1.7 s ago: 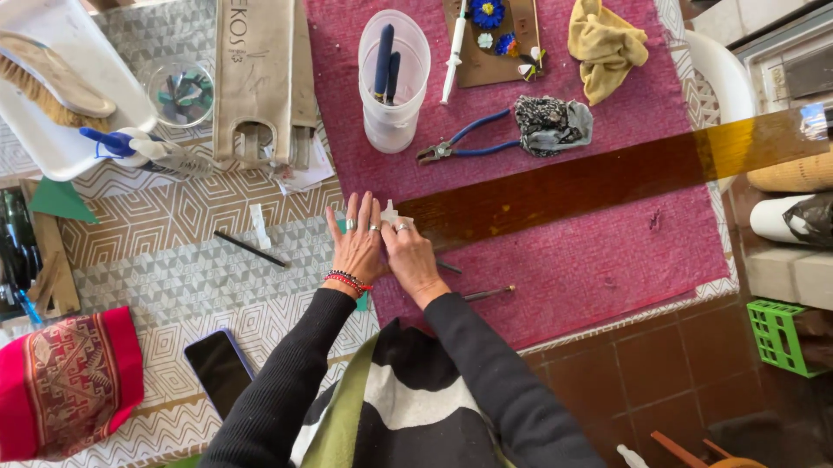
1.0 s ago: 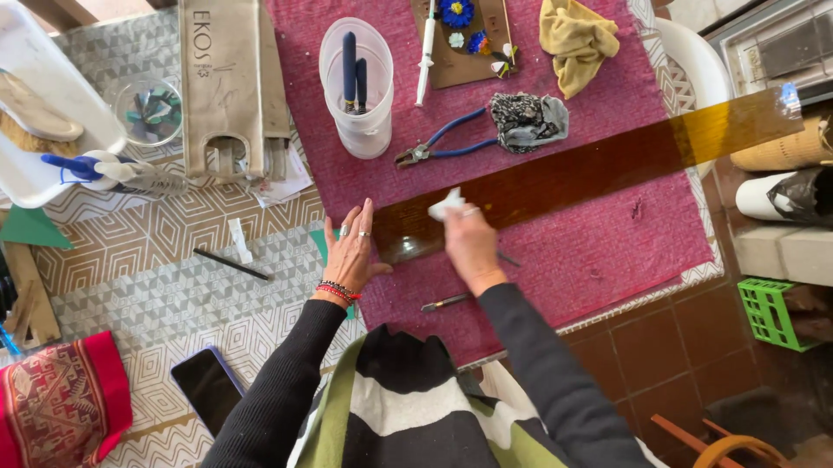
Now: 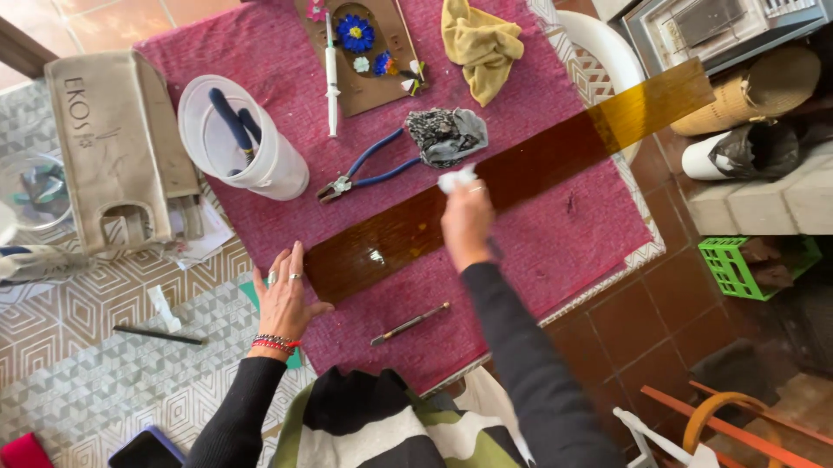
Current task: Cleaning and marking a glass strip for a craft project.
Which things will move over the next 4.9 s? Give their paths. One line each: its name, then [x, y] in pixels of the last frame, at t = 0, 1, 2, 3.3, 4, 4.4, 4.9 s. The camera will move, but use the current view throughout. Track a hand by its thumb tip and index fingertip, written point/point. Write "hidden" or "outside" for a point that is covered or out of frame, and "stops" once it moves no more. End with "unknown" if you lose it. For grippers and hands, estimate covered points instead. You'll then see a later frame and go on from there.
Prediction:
crumpled white paper tissue: [457, 181] [338, 256] [365, 237] [390, 231] [364, 233] [334, 231] [296, 259]
left hand: [333, 311]/[297, 241] [330, 309]/[300, 243] [326, 309]/[292, 242] [328, 313]/[281, 243] [320, 318]/[282, 244] [323, 317]/[279, 247] [319, 316]/[266, 250]
right hand: [453, 195]/[453, 190] [348, 274]/[343, 256] [376, 251]/[368, 237] [401, 244]/[398, 235] [380, 246]/[377, 241] [337, 245]/[338, 235] [315, 271]/[309, 262]

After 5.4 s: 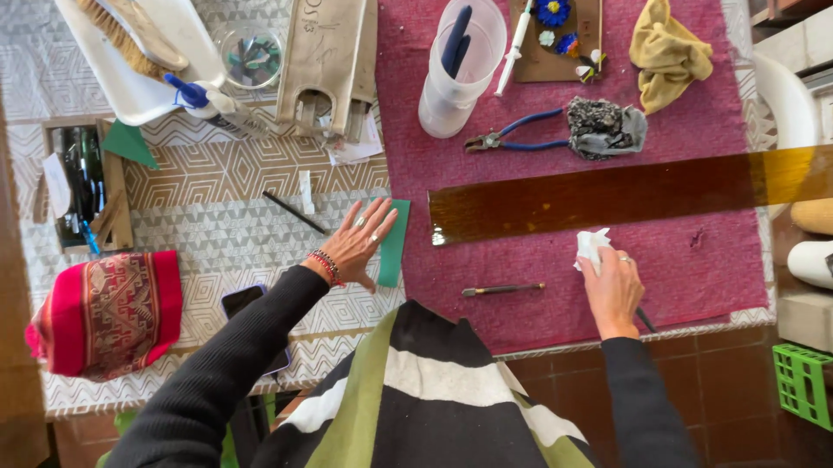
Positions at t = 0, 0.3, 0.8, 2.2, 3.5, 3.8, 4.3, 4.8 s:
green curved paper template: [393, 242] [385, 248] [393, 243] [440, 230] [419, 250] stops
grey and black marker: [646, 319] [646, 319] [582, 311] [505, 204] [581, 289] [559, 299] [507, 323] [482, 333]
large dark marker cap: hidden hidden hidden hidden [401, 253] [473, 321] [467, 319] hidden
left hand: [369, 297]/[394, 211] [371, 299]/[396, 209] [390, 290]/[398, 200] [437, 287]/[433, 192] [390, 279]/[380, 269] [466, 336]/[466, 311] [442, 330]/[451, 308] [441, 338]/[467, 314]
right hand: [583, 258]/[600, 253] [530, 280]/[539, 274] [529, 282]/[523, 271] [530, 193]/[531, 193] [563, 329]/[567, 317] [541, 325]/[529, 303] [505, 347]/[510, 313] [475, 341]/[491, 293]

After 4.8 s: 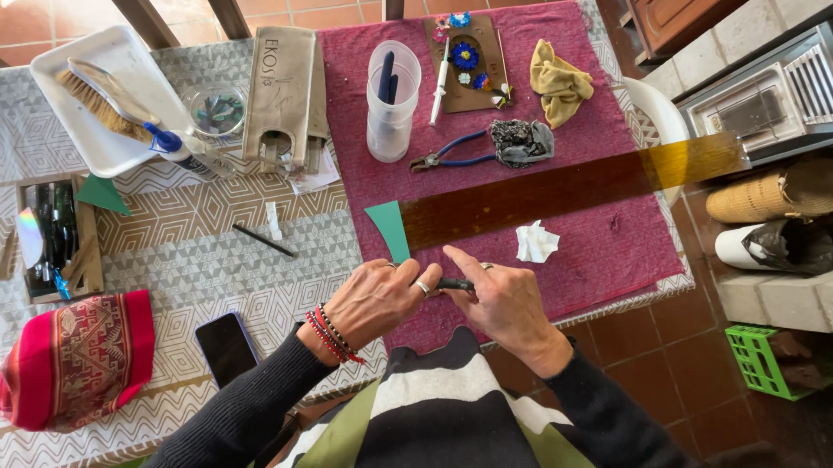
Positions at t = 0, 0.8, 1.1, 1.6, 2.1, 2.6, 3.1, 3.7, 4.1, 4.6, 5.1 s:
grey and black marker: [450, 283] [503, 255] [609, 223] [533, 264] [486, 249] [456, 230] [442, 225] [424, 217] stops
small dark marker cap: hidden hidden hidden [443, 280] [359, 255] [335, 264] stops
left hand: [417, 290]/[434, 264] [468, 293]/[453, 298] [440, 294]/[430, 292] [443, 293]/[446, 269] [359, 264]/[357, 253] [405, 263]/[396, 221] [406, 266]/[396, 220] [406, 266]/[392, 236] stops
right hand: [446, 290]/[451, 248] [508, 243]/[481, 265] [621, 210]/[589, 228] [509, 238]/[496, 224] [478, 242]/[466, 232] [447, 225]/[445, 217] [433, 221]/[434, 216] [416, 214]/[415, 207] stops

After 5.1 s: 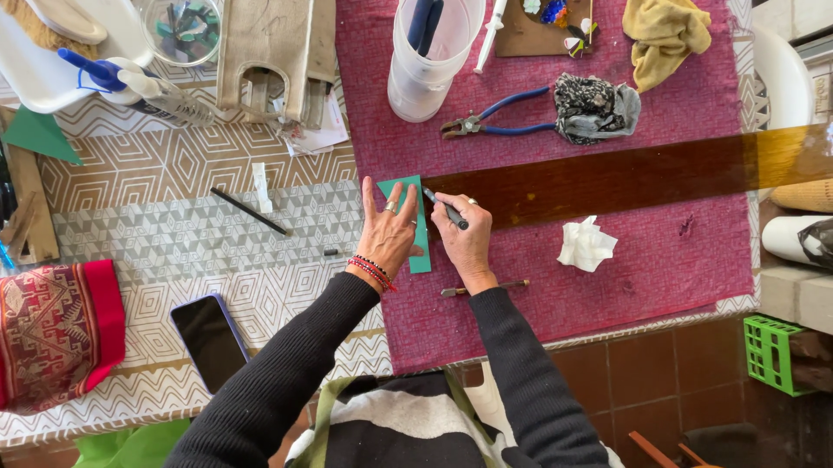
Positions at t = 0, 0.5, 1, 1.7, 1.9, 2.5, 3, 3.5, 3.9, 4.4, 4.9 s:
green curved paper template: [414, 221] [416, 221] [416, 222] [417, 223] [415, 223] [415, 220] [417, 222] [416, 222] [414, 226] [469, 208] [473, 198]
grey and black marker: [446, 209] [449, 220] [453, 243] [452, 256] [452, 259] [452, 267] [461, 259] [455, 255] [456, 257] [535, 191] [529, 170]
left hand: [416, 256]/[403, 225] [417, 256]/[400, 230] [416, 257]/[403, 221] [415, 256]/[406, 205] [415, 256]/[406, 204] [416, 255]/[404, 204] [412, 241]/[407, 204] [381, 213]/[403, 185] [382, 209]/[391, 176] [430, 255]/[431, 220] [460, 261]/[447, 222]
right hand: [436, 205]/[436, 195] [438, 214]/[438, 208] [443, 237]/[442, 230] [442, 252]/[441, 245] [442, 254]/[441, 247] [444, 261]/[444, 254] [419, 271]/[442, 264] [409, 274]/[435, 264] [413, 274]/[437, 263] [515, 219]/[523, 202] [516, 199]/[517, 181]

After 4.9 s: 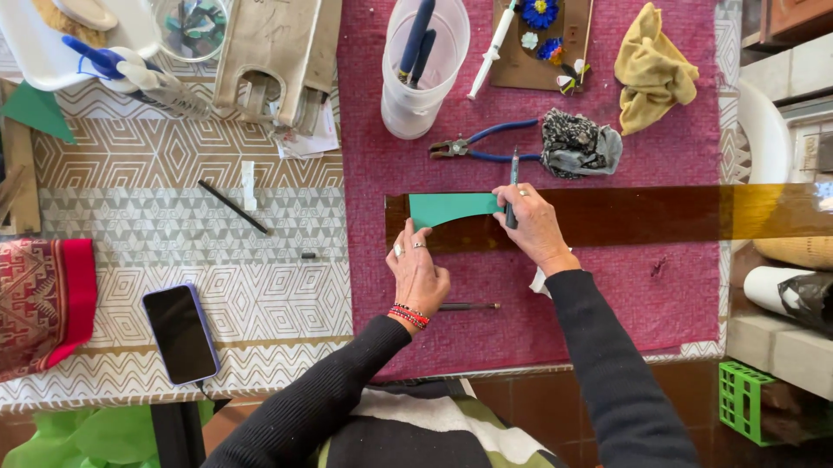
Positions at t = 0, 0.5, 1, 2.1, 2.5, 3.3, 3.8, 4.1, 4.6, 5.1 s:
green curved paper template: [450, 207] [449, 203] [452, 203] [459, 205] [487, 219] [491, 235] stops
grey and black marker: [512, 187] [513, 191] [534, 192] [534, 197] [549, 259] [522, 277] [551, 227] [537, 220] stops
left hand: [434, 268]/[426, 227] [440, 268]/[424, 224] [442, 270]/[426, 226] [444, 261]/[428, 220] [462, 235]/[457, 194] [487, 257]/[486, 198] stops
right hand: [496, 214]/[498, 196] [494, 212]/[496, 193] [500, 214]/[518, 189] [505, 215]/[523, 204] [503, 267]/[531, 261] [478, 282]/[505, 280] [555, 225]/[545, 215] [533, 217]/[533, 210] stops

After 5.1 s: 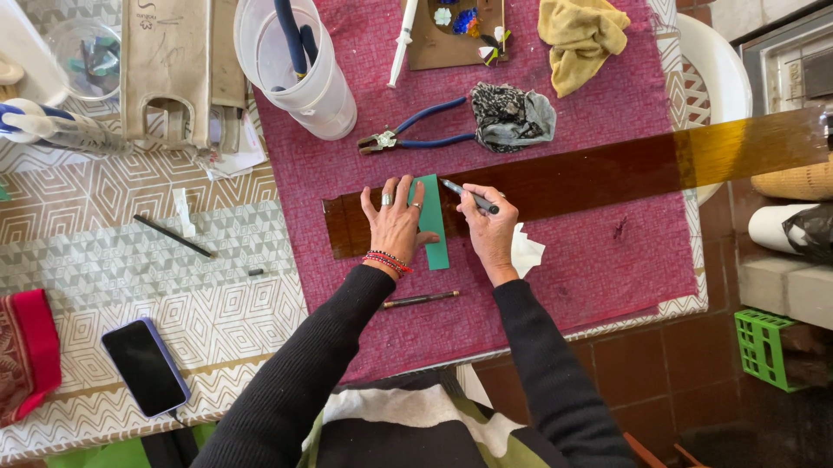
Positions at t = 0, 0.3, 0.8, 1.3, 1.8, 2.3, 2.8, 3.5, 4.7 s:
green curved paper template: [431, 220] [432, 219] [432, 217] [432, 218] [433, 219] [432, 222] [435, 218] [433, 215] [516, 209]
grey and black marker: [470, 196] [468, 195] [465, 193] [466, 206] [467, 240] [486, 263] [546, 265] [463, 255] [556, 249]
left hand: [435, 243]/[418, 183] [435, 242]/[418, 183] [435, 241]/[419, 181] [436, 240]/[419, 182] [436, 241]/[419, 183] [436, 243]/[419, 183] [437, 244]/[422, 186] [437, 238]/[422, 182] [494, 215]/[498, 185]
right hand: [465, 192]/[465, 186] [460, 192]/[461, 184] [458, 192]/[458, 184] [457, 201]/[458, 196] [459, 235]/[461, 231] [473, 260]/[477, 248] [529, 271]/[528, 266] [429, 266]/[445, 261] [516, 258]/[535, 255]

